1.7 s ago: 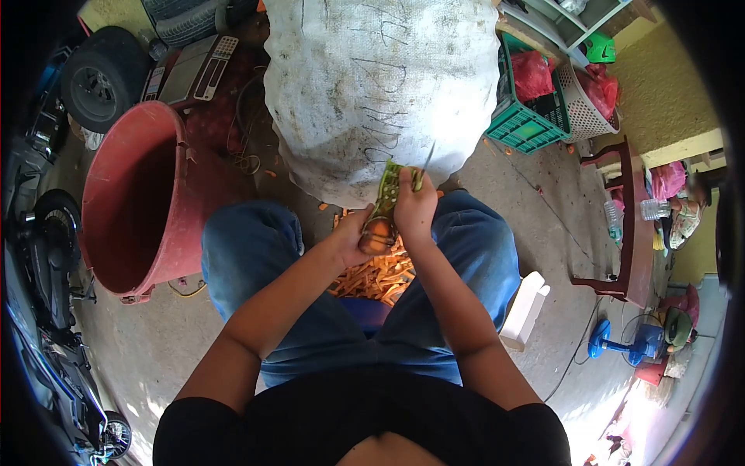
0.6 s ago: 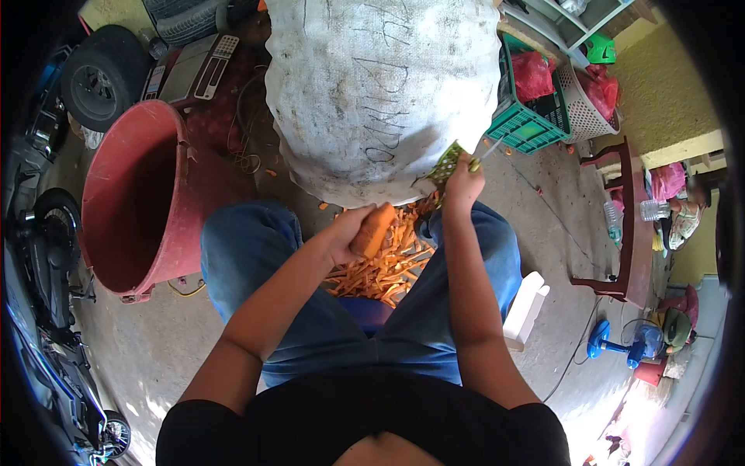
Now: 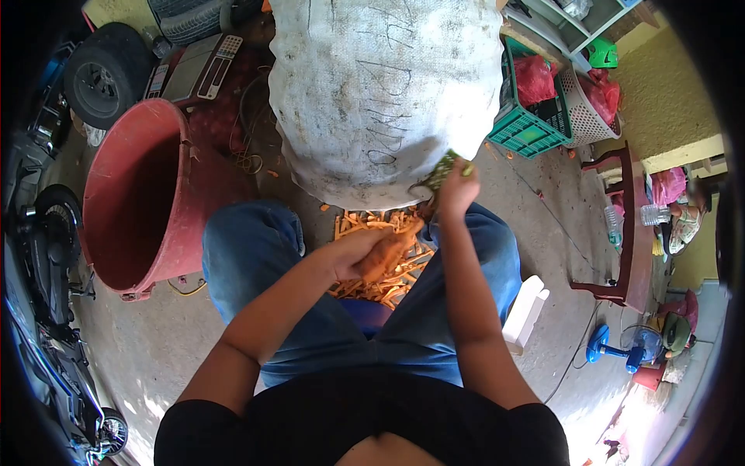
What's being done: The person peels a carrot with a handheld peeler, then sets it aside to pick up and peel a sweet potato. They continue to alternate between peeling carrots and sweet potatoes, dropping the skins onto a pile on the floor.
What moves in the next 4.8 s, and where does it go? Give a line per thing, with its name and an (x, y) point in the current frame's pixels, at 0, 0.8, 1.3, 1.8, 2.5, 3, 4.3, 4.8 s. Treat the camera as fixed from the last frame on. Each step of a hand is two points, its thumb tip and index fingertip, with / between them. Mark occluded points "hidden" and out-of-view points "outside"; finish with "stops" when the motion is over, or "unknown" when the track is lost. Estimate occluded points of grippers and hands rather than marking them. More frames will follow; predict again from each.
green handheld peeler: (440, 174) (441, 172) (387, 197) (397, 194) (411, 184) (435, 172) (390, 197) (401, 191)
small green-handled knife: (470, 168) (480, 158) (422, 170) (439, 169) (456, 165) (466, 165) (427, 172) (447, 168)
thick carrot: (385, 254) (376, 231) (381, 228) (375, 225) (374, 220) (387, 243) (380, 231) (381, 228)
left hand: (386, 220)/(403, 240) (376, 203)/(392, 219) (367, 196)/(387, 207) (372, 196)/(394, 210) (375, 195)/(397, 211) (383, 206)/(401, 226) (376, 198)/(396, 207) (378, 196)/(398, 209)
right hand: (456, 163)/(451, 169) (458, 157)/(452, 164) (407, 170)/(408, 174) (418, 168)/(412, 174) (433, 162)/(425, 168) (452, 159)/(445, 167) (412, 171)/(409, 175) (426, 165)/(419, 171)

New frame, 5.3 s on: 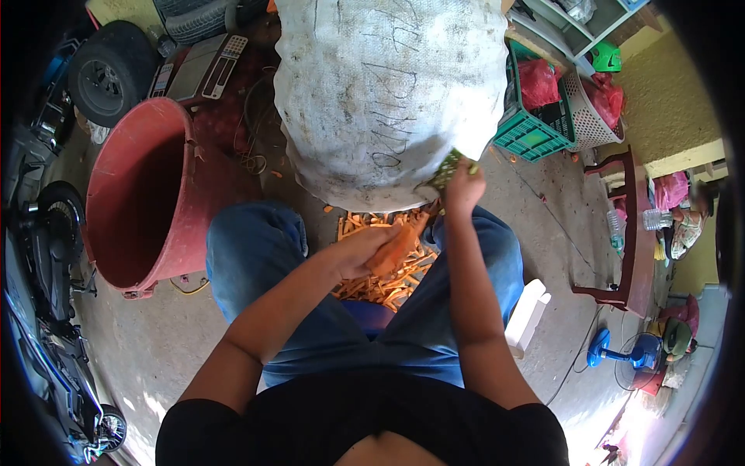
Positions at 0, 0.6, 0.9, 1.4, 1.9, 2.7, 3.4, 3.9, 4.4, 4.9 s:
green handheld peeler: (445, 172) (415, 182) (436, 177) (397, 195) (426, 201) (406, 220) (389, 235) (383, 235) (398, 253) (419, 213)
small green-handled knife: (476, 164) (451, 166) (479, 165) (433, 171) (450, 180) (398, 209) (399, 195) (382, 208) (411, 189) (440, 171)
thick carrot: (393, 249) (385, 232) (382, 227) (382, 227) (377, 208) (392, 251) (375, 204) (366, 203) (300, 205) hidden
left hand: (397, 217)/(410, 237) (381, 204)/(402, 221) (379, 202)/(401, 219) (373, 200)/(393, 209) (386, 212)/(386, 206) (401, 269)/(405, 246) (372, 219)/(369, 192) (365, 217)/(364, 191) (300, 220)/(299, 193) (157, 194)/(151, 185)
right hand: (462, 158)/(456, 166) (437, 164)/(436, 169) (460, 160)/(451, 167) (419, 171)/(418, 175) (439, 176)/(440, 181) (386, 220)/(393, 218) (392, 196)/(393, 196) (388, 218)/(391, 210) (392, 233)/(400, 231) (420, 181)/(415, 189)

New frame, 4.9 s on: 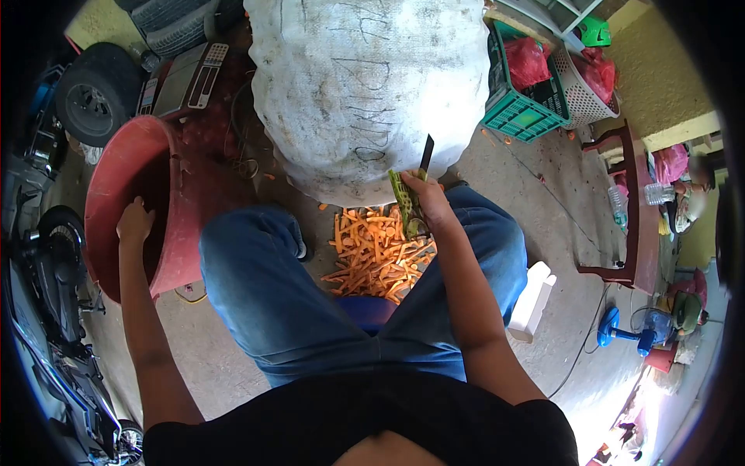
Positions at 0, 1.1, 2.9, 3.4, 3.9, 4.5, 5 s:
green handheld peeler: (406, 205) (408, 199) hidden hidden hidden (411, 205) (369, 221)
small green-handled knife: (425, 160) (428, 157) hidden hidden hidden (442, 165) (383, 186)
tapered carrot: hidden hidden hidden hidden hidden (332, 134) (358, 168)
long unpeeled carrot: hidden hidden hidden hidden hidden (352, 152) (370, 169)
left hand: (149, 210)/(143, 202) (459, 442)/(452, 427) unknown

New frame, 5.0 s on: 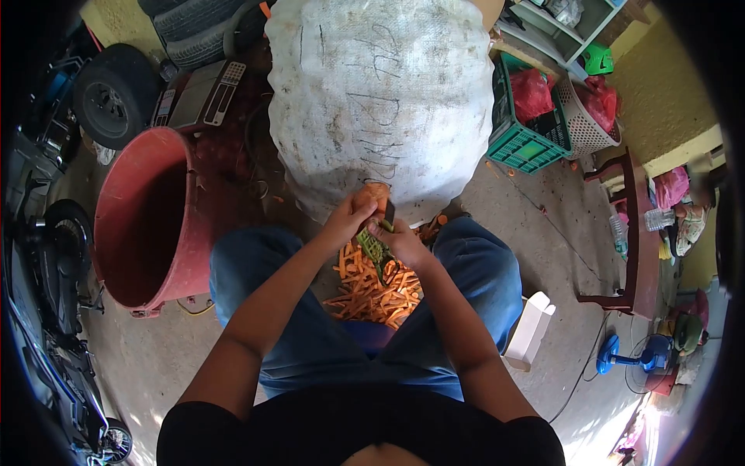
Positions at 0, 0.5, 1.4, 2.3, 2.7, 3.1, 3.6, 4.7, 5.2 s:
green handheld peeler: (374, 249) (377, 257) (438, 82) (413, 80) (389, 216) (389, 220) (450, 194) (371, 218) (430, 189)
small green-handled knife: (389, 217) (386, 217) (443, 27) (439, 20) (429, 182) (426, 190) (479, 191) (400, 196) (468, 172)
tapered carrot: (365, 198) (362, 207) (336, 204) (346, 206) (369, 237) (377, 251) (375, 251) (366, 249) (370, 248)
long unpeeled carrot: (377, 200) (373, 213) (422, 43) hidden hidden hidden hidden hidden hidden
left hand: (370, 198)/(371, 198) (369, 196)/(375, 213) (328, 187)/(339, 187) (341, 186)/(359, 196) (374, 210)/(390, 216) (382, 222)/(396, 229) (380, 222)/(395, 240) (373, 212)/(386, 228) (379, 224)/(388, 250)
right hand: (372, 224)/(365, 226) (368, 232)/(365, 238) (416, 49)/(417, 57) (410, 38)/(409, 53) (401, 186)/(401, 194) (406, 194)/(407, 199) (464, 181)/(463, 189) (387, 190)/(390, 192) (448, 172)/(444, 179)

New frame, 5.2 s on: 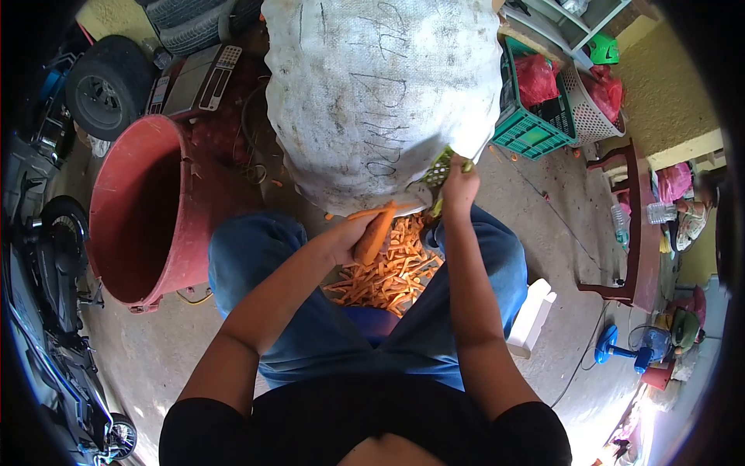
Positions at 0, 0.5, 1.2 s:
green handheld peeler: (435, 174) (379, 204) (375, 204)
small green-handled knife: (475, 157) (408, 179) (412, 175)
left hand: (384, 211)/(393, 238) (372, 206)/(387, 216) (367, 197)/(385, 203)
right hand: (455, 157)/(450, 164) (395, 176)/(400, 178) (393, 175)/(396, 175)

